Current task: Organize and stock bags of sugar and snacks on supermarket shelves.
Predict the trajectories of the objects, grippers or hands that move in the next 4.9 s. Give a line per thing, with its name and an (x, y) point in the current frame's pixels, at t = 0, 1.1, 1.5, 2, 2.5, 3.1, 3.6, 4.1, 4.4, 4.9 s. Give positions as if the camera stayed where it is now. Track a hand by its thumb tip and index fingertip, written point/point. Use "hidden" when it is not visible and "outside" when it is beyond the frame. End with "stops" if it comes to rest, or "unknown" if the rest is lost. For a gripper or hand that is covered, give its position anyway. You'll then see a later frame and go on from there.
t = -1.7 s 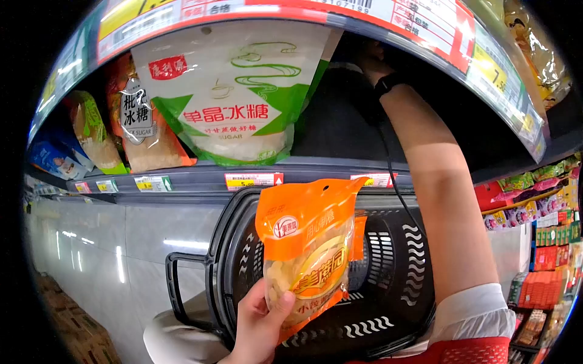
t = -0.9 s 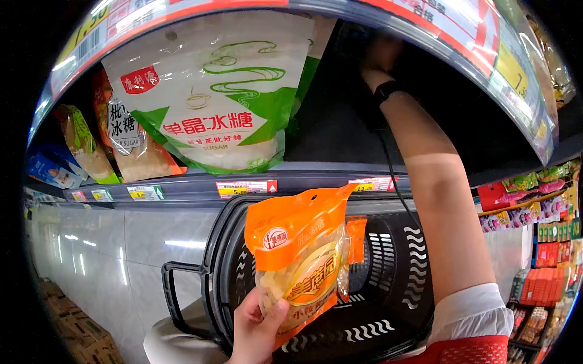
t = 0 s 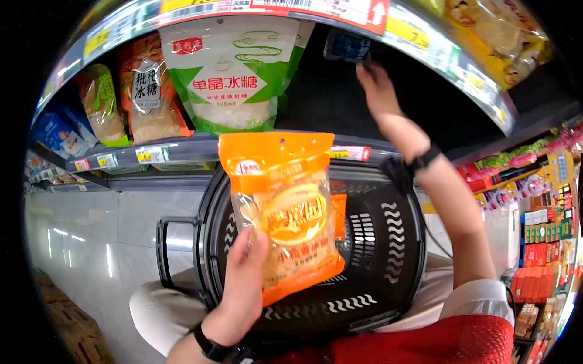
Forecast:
orange bag of yellow rock sugar: (284, 217) (351, 202) (369, 71) (348, 55) (359, 60) (365, 54) (357, 63) stops
orange bag of yellow rock sugar: (338, 220) (338, 220) (338, 220) (338, 220) (338, 220) (338, 220) (338, 220) (311, 226) (314, 221) (345, 238)
left hand: (262, 232)/(271, 223) (350, 218)/(345, 203) (374, 63)/(363, 50) (348, 42)/(341, 35) (347, 63)/(373, 62) (352, 54)/(375, 50) (386, 156)/(399, 146) (311, 250)/(317, 215) (308, 233)/(317, 212) (355, 248)/(348, 234)
right hand: (357, 67)/(363, 59) (446, 207)/(430, 195) (475, 238)/(459, 218) (465, 230)/(454, 217) (465, 234)/(452, 220) (448, 230)/(438, 216) (470, 211)/(455, 202) (466, 200)/(451, 192) (475, 203)/(461, 194) (460, 198)/(446, 188)

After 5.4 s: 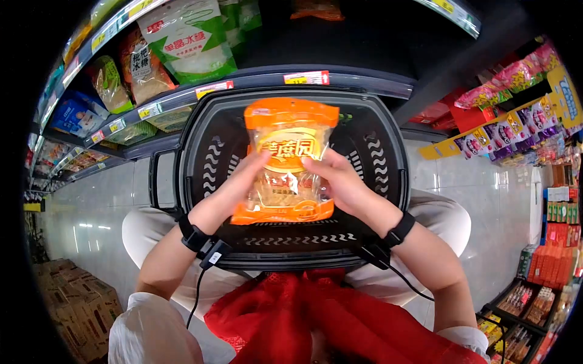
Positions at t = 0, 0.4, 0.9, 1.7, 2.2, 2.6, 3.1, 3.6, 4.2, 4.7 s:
orange bag of yellow rock sugar: (287, 161) (289, 142) (290, 151) (289, 155) (303, 153) (301, 158) (292, 125) (332, 72) (316, 9) (318, 10)
left hand: (268, 147)/(284, 147) (279, 160)/(272, 134) (254, 151)/(262, 144) (243, 133)/(261, 135) (279, 163)/(274, 129) (281, 180)/(278, 149) (278, 162)/(277, 132) (258, 144)/(247, 109) (253, 153)/(260, 125) unknown
right hand: (304, 157)/(296, 149) (315, 136)/(312, 124) (328, 133)/(318, 128) (329, 130)/(323, 124) (361, 111)/(333, 111) (325, 183)/(313, 132) (311, 156)/(307, 141) (342, 100)/(343, 88) outside (322, 4)/outside

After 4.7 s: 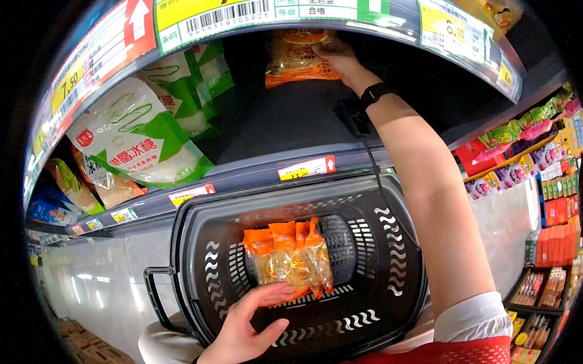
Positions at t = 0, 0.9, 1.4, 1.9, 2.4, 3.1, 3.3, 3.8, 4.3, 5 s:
orange bag of yellow rock sugar: hidden hidden hidden hidden (355, 279) (300, 326) (283, 344) (312, 320) (353, 314) (332, 296)
right hand: (309, 45)/(317, 36) (327, 65)/(353, 47) (371, 297)/(371, 263) (382, 284)/(387, 267) (404, 268)/(411, 243) (362, 282)/(337, 268) (351, 327)/(319, 302) (348, 297)/(329, 274) (413, 332)/(409, 293) (404, 292)/(374, 272)

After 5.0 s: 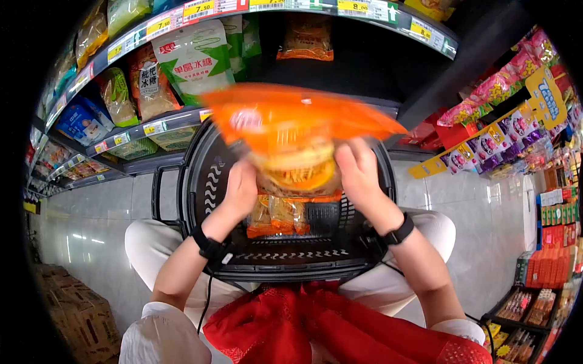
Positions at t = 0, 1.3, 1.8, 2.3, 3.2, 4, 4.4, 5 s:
orange bag of yellow rock sugar: (296, 146) (311, 151) (296, 147) (315, 53) (301, 49) (306, 49) stops
left hand: (251, 154)/(265, 149) (296, 181)/(290, 158) (282, 172)/(280, 157) (243, 163)/(247, 125) (251, 176)/(253, 140) (246, 164)/(251, 137) (277, 191)/(278, 187) (304, 191)/(297, 192)
right hand: (341, 132)/(324, 128) (367, 115)/(345, 109) (309, 149)/(304, 150) (326, 31)/(330, 35) (288, 42)/(302, 21) (290, 69)/(295, 55) (332, 155)/(336, 140) (384, 148)/(390, 145)

